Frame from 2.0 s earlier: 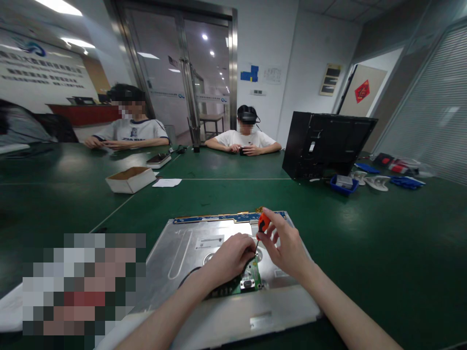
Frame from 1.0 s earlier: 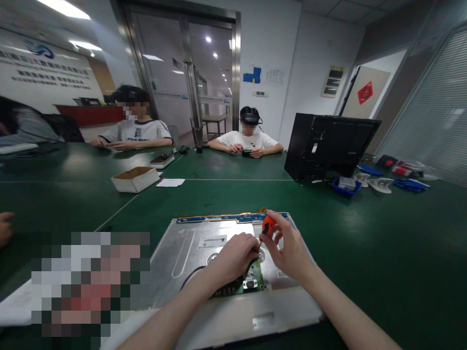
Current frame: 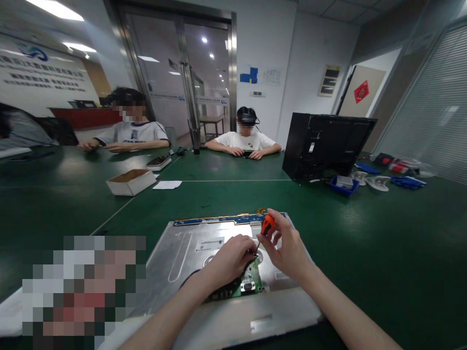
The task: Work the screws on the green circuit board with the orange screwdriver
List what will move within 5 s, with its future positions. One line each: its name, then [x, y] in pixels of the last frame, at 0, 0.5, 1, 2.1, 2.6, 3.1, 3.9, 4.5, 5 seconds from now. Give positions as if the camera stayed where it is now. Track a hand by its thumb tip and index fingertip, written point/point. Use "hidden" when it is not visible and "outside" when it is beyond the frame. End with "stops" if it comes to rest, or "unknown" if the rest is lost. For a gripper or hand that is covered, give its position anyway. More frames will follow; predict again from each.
orange and black screwdriver: [266, 229] [270, 227] [273, 223] [280, 227] [279, 228] [278, 230] [278, 230] [279, 230] [288, 243]
left hand: [251, 256]/[255, 258] [229, 228]/[232, 229] [218, 244]/[220, 246] [255, 291]/[261, 293] [260, 299]/[263, 304] [274, 313]/[270, 322] [258, 284]/[263, 292] [255, 287]/[261, 296] [255, 291]/[260, 297]
right hand: [263, 235]/[267, 211] [267, 229]/[274, 208] [269, 226]/[276, 204] [274, 228]/[285, 206] [274, 230]/[284, 208] [272, 232]/[283, 208] [273, 231]/[283, 208] [273, 233]/[283, 209] [279, 245]/[291, 220]

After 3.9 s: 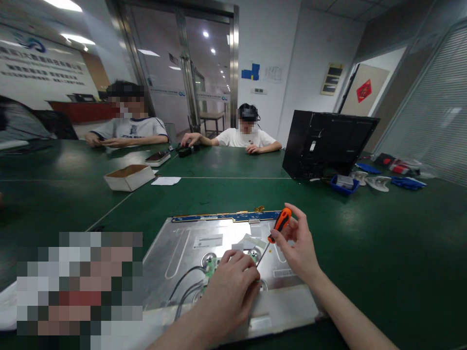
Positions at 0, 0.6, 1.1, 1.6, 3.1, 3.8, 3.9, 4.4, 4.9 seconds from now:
orange and black screwdriver: [277, 228] [278, 228] [287, 241] [280, 248] [271, 255] stops
left hand: [256, 282]/[260, 290] [253, 285]/[259, 294] [253, 289]/[257, 296] [255, 286]/[258, 295] [255, 289]/[259, 293] stops
right hand: [272, 230]/[282, 207] [272, 231]/[282, 207] [278, 244]/[291, 219] [274, 251]/[285, 224] [267, 260]/[271, 234] [268, 261]/[269, 236] [268, 262]/[269, 235] [265, 261]/[269, 235] [268, 258]/[270, 232]

